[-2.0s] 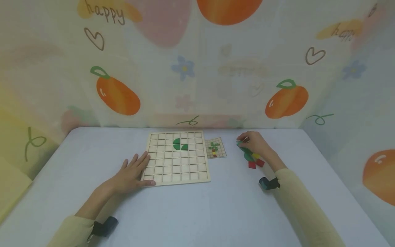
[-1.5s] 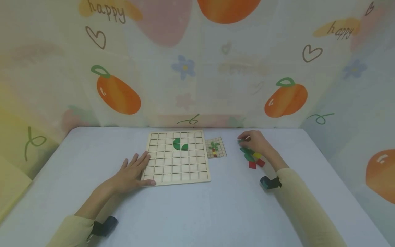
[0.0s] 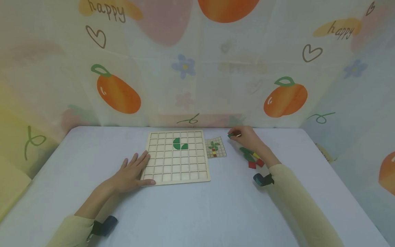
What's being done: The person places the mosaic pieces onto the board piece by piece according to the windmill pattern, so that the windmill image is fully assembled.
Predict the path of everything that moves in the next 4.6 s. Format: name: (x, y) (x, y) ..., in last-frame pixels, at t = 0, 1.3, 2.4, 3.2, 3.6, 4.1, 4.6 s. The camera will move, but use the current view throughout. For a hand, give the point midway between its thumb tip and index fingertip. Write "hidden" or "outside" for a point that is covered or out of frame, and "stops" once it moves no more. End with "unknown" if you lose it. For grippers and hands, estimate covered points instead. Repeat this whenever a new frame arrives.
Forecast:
green quarter-circle mosaic piece: (230, 136) (202, 141) (191, 146) stops
right hand: (225, 136) (198, 141) (187, 144) (187, 145) (187, 145) (187, 145) (194, 143)

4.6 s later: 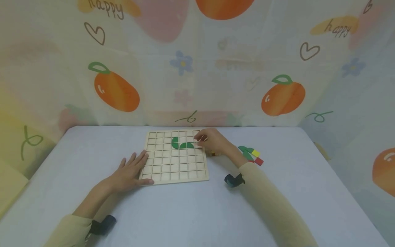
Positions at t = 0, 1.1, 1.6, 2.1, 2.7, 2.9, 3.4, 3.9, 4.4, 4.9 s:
green quarter-circle mosaic piece: (242, 148) (242, 148) (242, 148) (241, 148) (239, 147) (238, 147) (234, 145) (225, 146) (218, 144) (206, 147)
right hand: (192, 142) (224, 141) (234, 144) (236, 148) (234, 149) (233, 147) (230, 144) (221, 145) (214, 144) (203, 147)

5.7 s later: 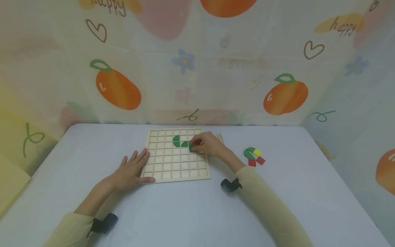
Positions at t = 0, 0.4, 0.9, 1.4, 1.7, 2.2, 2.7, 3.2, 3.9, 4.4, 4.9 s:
green quarter-circle mosaic piece: (192, 149) (186, 150) stops
right hand: (187, 148) (182, 149) (180, 149) (180, 150) (180, 149) (188, 146) (198, 146) (215, 147) (236, 147) (243, 147) (245, 149)

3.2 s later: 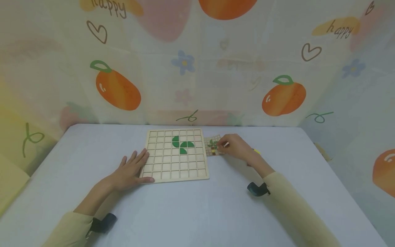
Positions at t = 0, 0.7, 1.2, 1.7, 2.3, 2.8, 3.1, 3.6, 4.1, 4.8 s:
green quarter-circle mosaic piece: (250, 150) (250, 150) (250, 150) (250, 150) (250, 150) (245, 142) (242, 142) (234, 145) (222, 144) (197, 150)
right hand: (214, 148) (234, 148) (241, 148) (244, 150) (244, 149) (240, 144) (237, 144) (230, 146) (216, 145) (193, 149)

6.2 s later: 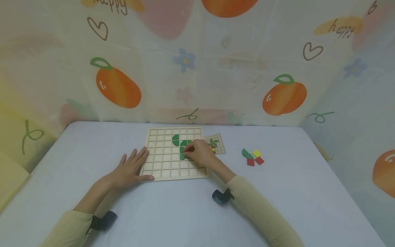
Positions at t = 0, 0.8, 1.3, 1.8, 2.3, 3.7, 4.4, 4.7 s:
right hand: (180, 154) (179, 153) (179, 153) (188, 147) (205, 141) (242, 151) (242, 154) (243, 154)

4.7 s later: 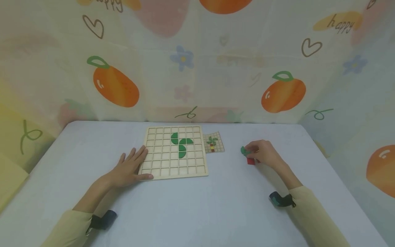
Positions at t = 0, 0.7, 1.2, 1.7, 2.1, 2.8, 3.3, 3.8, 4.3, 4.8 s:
green quarter-circle mosaic piece: (248, 153) (243, 147) (235, 144) (226, 144) (214, 142) (198, 144) (188, 147) (179, 149) (175, 149) (173, 148)
right hand: (243, 152) (239, 147) (230, 145) (221, 144) (211, 143) (193, 143) (184, 144) (175, 147) (170, 146) (169, 145)

